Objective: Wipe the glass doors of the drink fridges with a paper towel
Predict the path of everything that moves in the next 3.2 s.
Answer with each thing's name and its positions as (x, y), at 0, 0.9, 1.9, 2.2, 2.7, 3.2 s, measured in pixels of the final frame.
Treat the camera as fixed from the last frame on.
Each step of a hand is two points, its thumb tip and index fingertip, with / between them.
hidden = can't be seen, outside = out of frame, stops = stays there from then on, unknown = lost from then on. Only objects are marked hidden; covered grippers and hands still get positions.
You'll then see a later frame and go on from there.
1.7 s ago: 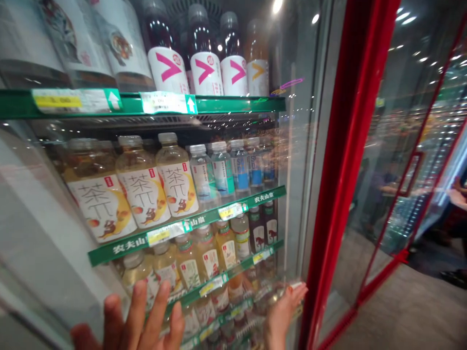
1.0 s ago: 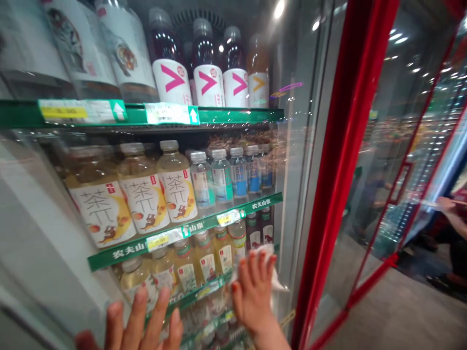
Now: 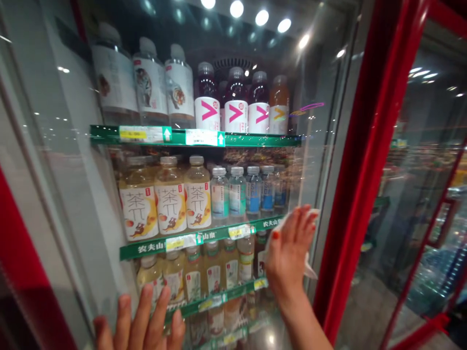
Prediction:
white paper towel: (299, 236) (274, 236) (162, 292) (165, 274) (250, 312) (254, 328)
left hand: (176, 303)/(166, 294) (177, 307)/(166, 296) (172, 336)/outside outside (168, 314)/(157, 305) (169, 313)/(157, 306)
right hand: (270, 241)/(292, 218) (247, 249)/(254, 221) (121, 342)/(78, 347) (125, 320)/(94, 296) (234, 314)/(231, 293) (234, 336)/(226, 319)

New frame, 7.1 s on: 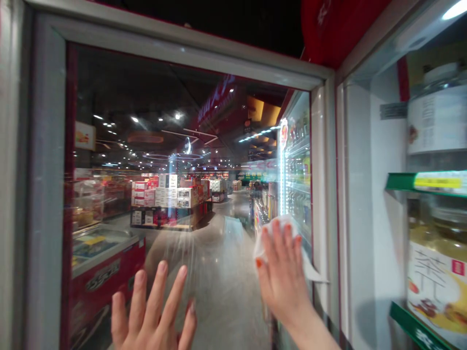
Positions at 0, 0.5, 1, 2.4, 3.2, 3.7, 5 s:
white paper towel: (288, 248) (301, 227) (245, 242) (186, 272) outside (252, 340) (272, 252)
red-framed glass fridge door: (197, 292) (198, 273) (198, 288) (182, 289) (187, 256) (181, 260) (181, 274)
left hand: (196, 297)/(183, 271) (199, 280)/(188, 257) (166, 281)/(158, 260) (155, 301)/(132, 280) (160, 289)/(142, 266) (158, 291)/(141, 267) (159, 293)/(141, 272)
right hand: (258, 255)/(259, 228) (267, 229)/(281, 204) (221, 250)/(219, 223) (168, 290)/(146, 278) outside/(202, 335) (236, 335)/(234, 307) (247, 251)/(245, 227)

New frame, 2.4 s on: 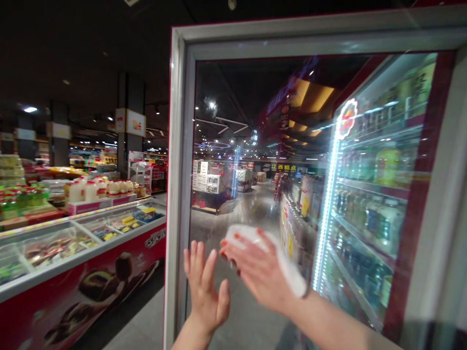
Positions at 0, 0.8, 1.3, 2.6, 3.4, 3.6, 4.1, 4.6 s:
white paper towel: (264, 255) (306, 341) (338, 338) (377, 257) (316, 247) (380, 213) (304, 201) (250, 232)
red-framed glass fridge door: (281, 272) (267, 242) (267, 248) (277, 260) (279, 271) (285, 265) (283, 273) (278, 274)
left hand: (229, 272)/(217, 250) (234, 263)/(227, 241) (235, 264)/(227, 242) (238, 267)/(232, 246) (237, 266)/(230, 245) (237, 265)/(231, 244) (239, 290)/(233, 270) (231, 293)/(221, 279)
right hand: (247, 267)/(229, 251) (289, 340)/(274, 314) (310, 325)/(316, 301) (328, 248)/(336, 223) (289, 259)/(275, 237) (329, 203)/(355, 173) (279, 222)/(274, 194) (233, 252)/(214, 234)

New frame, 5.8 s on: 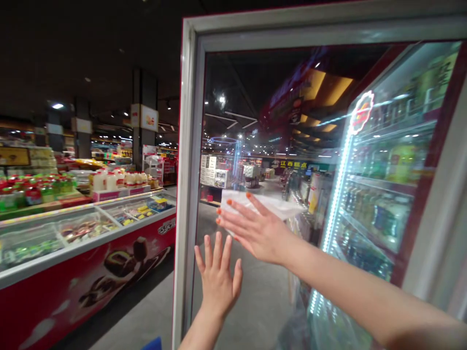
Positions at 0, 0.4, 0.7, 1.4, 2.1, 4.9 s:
white paper towel: (259, 206) (341, 235) (400, 235) (396, 260) (295, 282) (288, 321)
red-framed glass fridge door: (288, 267) (284, 257) (281, 249) (279, 245) (283, 238) hidden
left hand: (235, 256)/(230, 237) (263, 229)/(258, 203) (263, 213)/(265, 185) stops
right hand: (237, 221)/(222, 205) (312, 232)/(314, 206) (353, 226)/(383, 201) (344, 248)/(369, 227) (269, 286)/(255, 264) (273, 310)/(278, 284)

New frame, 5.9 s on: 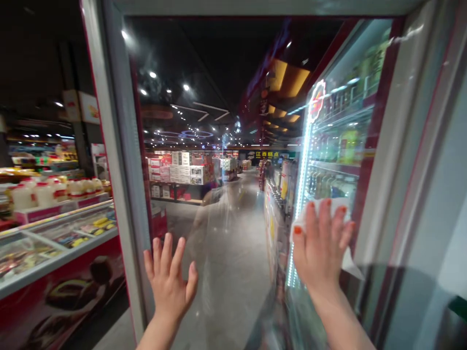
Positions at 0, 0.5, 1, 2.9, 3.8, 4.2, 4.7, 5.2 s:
white paper towel: (327, 231) (277, 234) (263, 252) outside (327, 258) (324, 221) (275, 223) (218, 234)
red-framed glass fridge door: (252, 238) (250, 244) (242, 235) (249, 200) (236, 218) (229, 228) (240, 233) (237, 238)
left hand: (192, 261)/(182, 242) (211, 257)/(207, 238) (208, 260)/(201, 241) (226, 303)/(239, 288) unknown
right hand: (287, 235)/(300, 212) (262, 241)/(258, 218) (245, 261)/(234, 242) outside/(314, 347) (295, 274)/(304, 254) (293, 239)/(305, 214) (258, 236)/(251, 214) (196, 245)/(174, 235)

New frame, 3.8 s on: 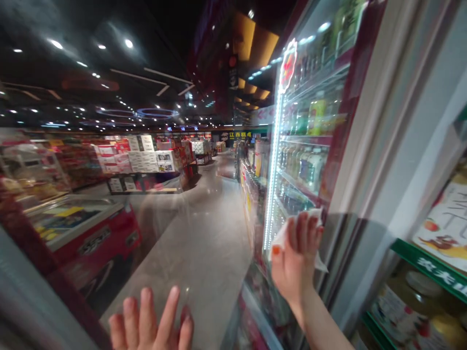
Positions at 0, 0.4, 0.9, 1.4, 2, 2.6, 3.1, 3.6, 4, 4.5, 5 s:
white paper towel: (301, 235) (300, 199) (245, 211) (169, 241) (174, 202) (304, 220) (237, 197) (223, 197) (221, 198) (198, 140) outside
red-framed glass fridge door: (202, 209) (192, 224) (207, 228) (202, 236) (202, 244) (207, 229) (190, 234) (185, 231) (188, 234) (190, 233) (186, 235)
right hand: (271, 257)/(279, 236) (268, 224)/(279, 195) (227, 229)/(215, 206) (138, 262)/(93, 258) (161, 224)/(137, 202) (278, 230)/(302, 206) (230, 202)/(219, 164) (205, 203)/(179, 165) (208, 206)/(185, 169) (167, 164)/(124, 107) (92, 50)/outside

